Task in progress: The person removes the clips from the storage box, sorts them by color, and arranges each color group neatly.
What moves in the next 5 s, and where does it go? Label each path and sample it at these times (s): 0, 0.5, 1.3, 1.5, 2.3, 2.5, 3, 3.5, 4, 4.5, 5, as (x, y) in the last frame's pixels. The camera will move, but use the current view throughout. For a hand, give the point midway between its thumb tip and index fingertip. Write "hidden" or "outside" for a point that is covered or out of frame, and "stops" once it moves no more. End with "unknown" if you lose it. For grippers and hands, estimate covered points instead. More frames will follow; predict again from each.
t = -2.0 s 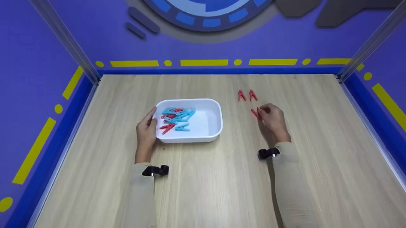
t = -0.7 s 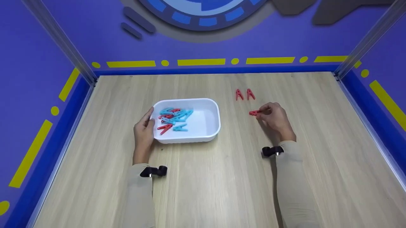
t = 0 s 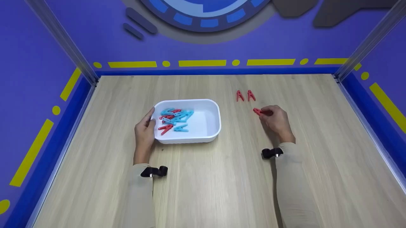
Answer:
red clothespin: (258, 112) (261, 109) (263, 103) (263, 101) (263, 95) stops
right hand: (263, 116) (265, 113) (266, 107) (265, 105) (264, 99) (264, 99) (265, 98) (260, 94) (232, 92) (196, 104) (169, 122)

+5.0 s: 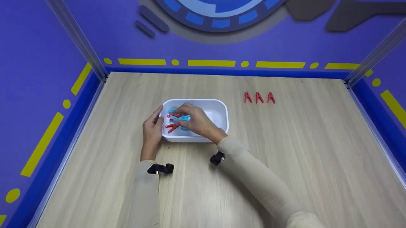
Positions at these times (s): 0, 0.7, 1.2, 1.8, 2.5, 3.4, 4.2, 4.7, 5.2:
red clothespin: (173, 127) (173, 127) (173, 127) (176, 128) (176, 127) (191, 118) (214, 108) (229, 105) (240, 107)
right hand: (177, 121) (175, 128) (176, 130) (178, 132) (177, 129) (192, 121) (214, 113) (230, 109) (241, 112)

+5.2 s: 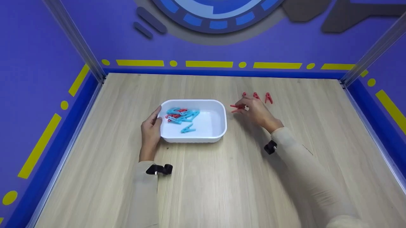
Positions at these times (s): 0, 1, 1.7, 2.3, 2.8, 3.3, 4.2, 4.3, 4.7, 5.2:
red clothespin: (238, 108) (242, 113) (240, 115) (242, 113) (246, 110) stops
right hand: (239, 112) (243, 116) (244, 114) (242, 117) (248, 115) (250, 114) (239, 103) (235, 102) (217, 100) (198, 105)

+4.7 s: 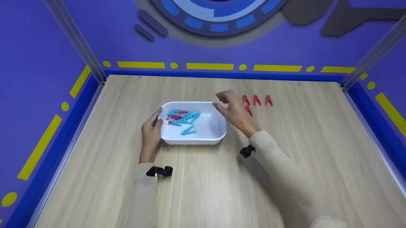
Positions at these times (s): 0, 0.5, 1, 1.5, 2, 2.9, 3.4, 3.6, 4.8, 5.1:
red clothespin: (183, 112) (183, 112) (183, 112) (183, 112) (182, 115) (180, 119) (180, 121) (180, 120) (190, 114) (199, 112)
right hand: (217, 102) (199, 107) (188, 110) (186, 113) (185, 118) (186, 121) (185, 123) (186, 124) (195, 117) (204, 116)

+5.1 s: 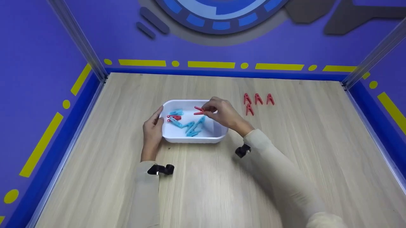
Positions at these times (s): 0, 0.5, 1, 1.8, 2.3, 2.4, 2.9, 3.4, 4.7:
red clothespin: (200, 111) (222, 108) (241, 111) (262, 114) stops
right hand: (205, 115) (226, 112) (244, 115) (266, 117) (268, 117) (269, 115) (268, 115) (265, 112) (264, 117)

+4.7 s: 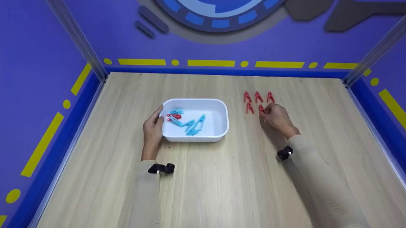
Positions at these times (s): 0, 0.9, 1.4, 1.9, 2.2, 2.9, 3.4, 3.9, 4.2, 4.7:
right hand: (265, 115) (265, 111) (257, 103) (226, 101) (211, 104) (191, 109) (182, 112) (182, 118) (181, 120) (180, 121)

